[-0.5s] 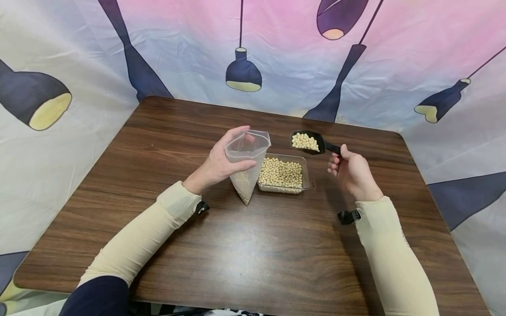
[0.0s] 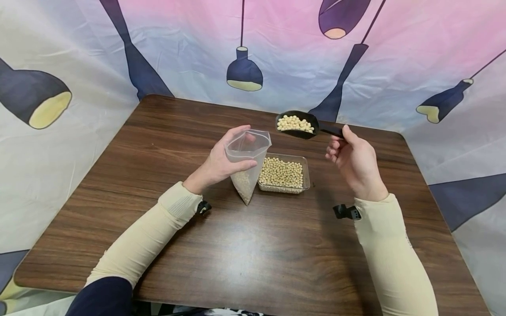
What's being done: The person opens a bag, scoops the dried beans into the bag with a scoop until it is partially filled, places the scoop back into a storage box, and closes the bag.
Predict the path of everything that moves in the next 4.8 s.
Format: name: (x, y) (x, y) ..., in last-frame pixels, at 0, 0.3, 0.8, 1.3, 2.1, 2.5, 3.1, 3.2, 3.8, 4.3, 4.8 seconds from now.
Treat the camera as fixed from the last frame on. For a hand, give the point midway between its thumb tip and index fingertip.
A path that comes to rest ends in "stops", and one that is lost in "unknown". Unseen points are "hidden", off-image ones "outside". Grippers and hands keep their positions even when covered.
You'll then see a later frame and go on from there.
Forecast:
black plastic scoop: (304, 126) (296, 123) (293, 120) (295, 118) (296, 115) (295, 115) (292, 116) (291, 116) (300, 115) (306, 158) (303, 167)
right hand: (335, 131) (330, 129) (329, 121) (331, 118) (332, 114) (332, 114) (329, 114) (329, 115) (341, 116) (326, 147) (318, 161)

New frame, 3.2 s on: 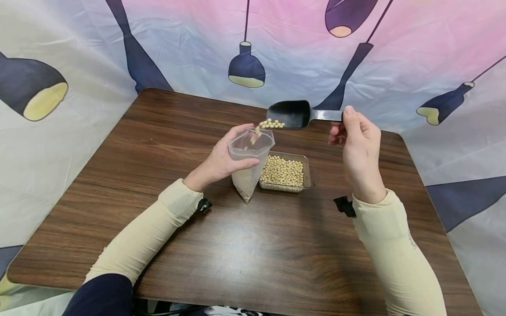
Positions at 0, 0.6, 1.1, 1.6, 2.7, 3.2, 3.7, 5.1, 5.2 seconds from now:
black plastic scoop: (296, 114) (306, 113) (309, 157) (305, 166) (293, 171) (295, 171) (305, 158) (295, 114) (295, 114)
right hand: (336, 114) (348, 116) (329, 146) (321, 161) (309, 172) (314, 171) (325, 162) (327, 117) (329, 117)

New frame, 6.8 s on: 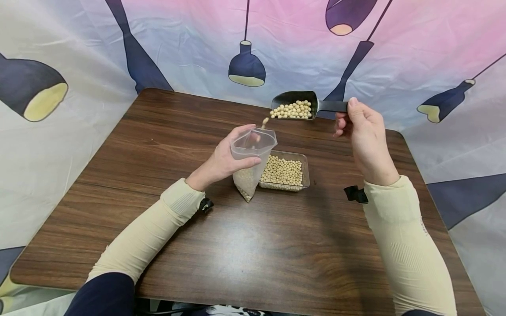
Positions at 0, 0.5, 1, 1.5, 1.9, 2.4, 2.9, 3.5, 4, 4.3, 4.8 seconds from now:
black plastic scoop: (303, 105) (305, 103) (308, 102) (308, 103) (306, 103) (308, 148) (302, 161) (292, 168) (292, 170) (293, 169) (296, 164)
right hand: (338, 105) (343, 103) (346, 102) (346, 103) (346, 104) (331, 136) (319, 152) (312, 167) (312, 170) (313, 171) (319, 170)

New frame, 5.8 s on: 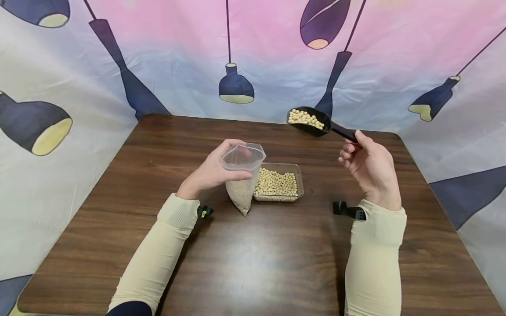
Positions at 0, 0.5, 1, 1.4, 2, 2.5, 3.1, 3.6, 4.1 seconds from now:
black plastic scoop: (315, 123) (293, 129) (282, 131) stops
right hand: (348, 135) (326, 136) (317, 137) (318, 138) stops

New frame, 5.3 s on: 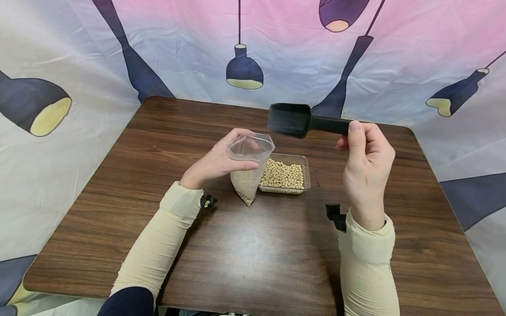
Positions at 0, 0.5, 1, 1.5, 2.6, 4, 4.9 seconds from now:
black plastic scoop: (299, 121) (316, 149) (306, 169) (299, 173) (293, 172) (295, 133) (287, 130)
right hand: (343, 129) (342, 138) (321, 156) (322, 165) (313, 166) (328, 138) (324, 133)

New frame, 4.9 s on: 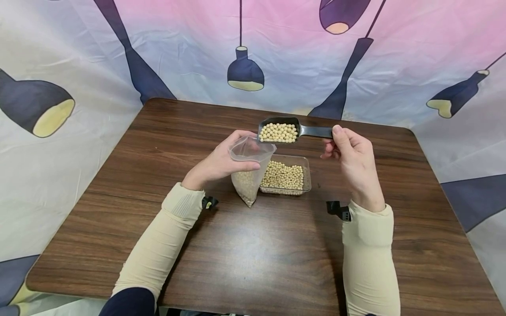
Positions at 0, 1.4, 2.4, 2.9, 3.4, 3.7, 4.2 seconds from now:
black plastic scoop: (288, 131) (290, 127) (292, 128) (327, 124) (306, 164) (300, 166) (292, 170)
right hand: (325, 134) (330, 132) (333, 132) (360, 132) (324, 152) (318, 155) (314, 164)

